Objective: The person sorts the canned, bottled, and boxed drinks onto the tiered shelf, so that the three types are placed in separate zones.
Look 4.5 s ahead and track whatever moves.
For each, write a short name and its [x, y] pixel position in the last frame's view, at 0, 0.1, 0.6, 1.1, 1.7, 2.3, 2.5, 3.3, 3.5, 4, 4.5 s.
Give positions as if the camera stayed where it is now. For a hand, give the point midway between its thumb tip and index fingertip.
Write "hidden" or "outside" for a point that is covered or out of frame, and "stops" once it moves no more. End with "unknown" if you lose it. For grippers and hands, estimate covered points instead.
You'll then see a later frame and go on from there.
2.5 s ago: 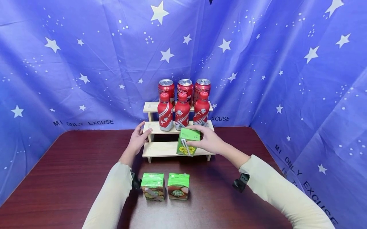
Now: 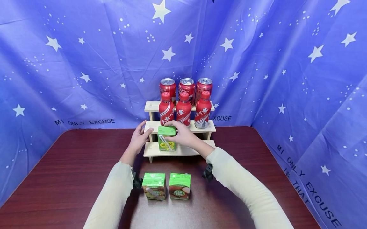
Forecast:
green and red-brown drink carton: [179, 186] [179, 186] [179, 186] [179, 186] [179, 186] [179, 186] [179, 186] [179, 187] [180, 186] [184, 183] [188, 172]
right hand: [166, 132] [167, 133] [176, 133] [182, 140] [188, 156] [190, 177] [191, 181] [185, 185] [185, 184] [189, 181] [194, 168]

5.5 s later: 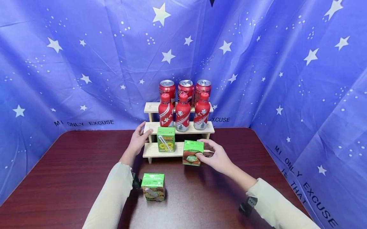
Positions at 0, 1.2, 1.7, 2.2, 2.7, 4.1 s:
green and red-brown drink carton: [193, 153] [191, 142] [189, 139] [186, 139] stops
right hand: [199, 149] [198, 136] [197, 134] [194, 133] [193, 132] [197, 146]

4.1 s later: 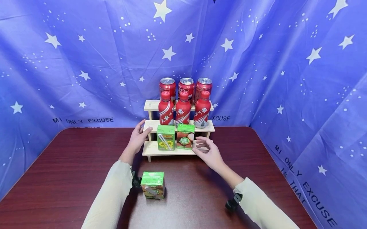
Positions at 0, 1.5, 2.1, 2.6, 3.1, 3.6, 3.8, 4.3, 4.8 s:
green drink carton with fruit picture: [153, 185] [153, 185] [152, 185] [154, 186] [165, 180] [177, 173] [183, 169] [196, 159] [204, 150]
right hand: [197, 144] [163, 180] [154, 185] [156, 184] [167, 177] [179, 170] [184, 167] [199, 155] [209, 147]

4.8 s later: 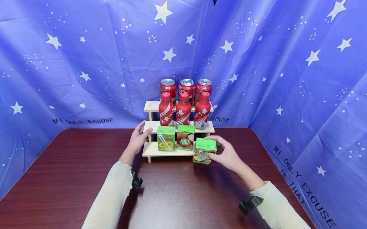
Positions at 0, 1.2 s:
green drink carton with fruit picture: [204, 151] [207, 140]
right hand: [209, 147] [212, 136]

